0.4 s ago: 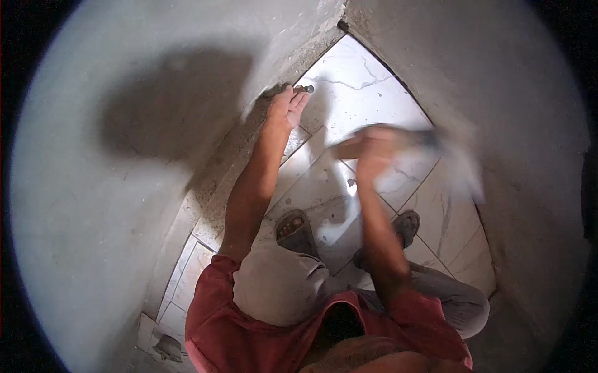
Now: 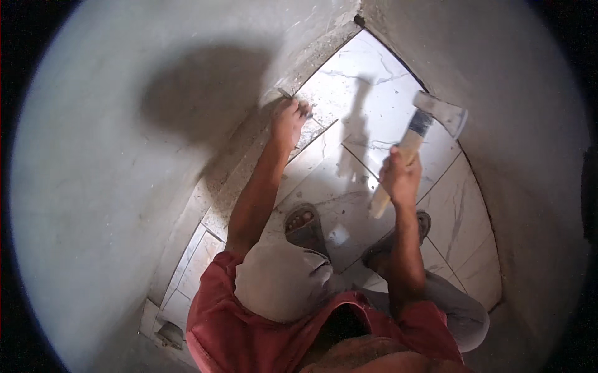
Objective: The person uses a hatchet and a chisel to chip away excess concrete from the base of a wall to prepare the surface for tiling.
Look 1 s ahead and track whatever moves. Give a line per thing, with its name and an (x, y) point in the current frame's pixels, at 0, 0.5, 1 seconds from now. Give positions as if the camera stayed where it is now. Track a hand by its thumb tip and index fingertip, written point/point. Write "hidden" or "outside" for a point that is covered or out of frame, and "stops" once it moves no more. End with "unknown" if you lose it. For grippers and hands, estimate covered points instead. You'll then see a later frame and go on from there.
hatchet with wooden handle: (414, 140) (393, 141) (400, 144)
metal chisel: (295, 103) (292, 115) (300, 105)
left hand: (295, 98)/(298, 96) (295, 117)/(299, 112) (307, 107)/(301, 102)
right hand: (392, 146)/(393, 150) (376, 156)/(378, 155) (383, 156)/(383, 155)

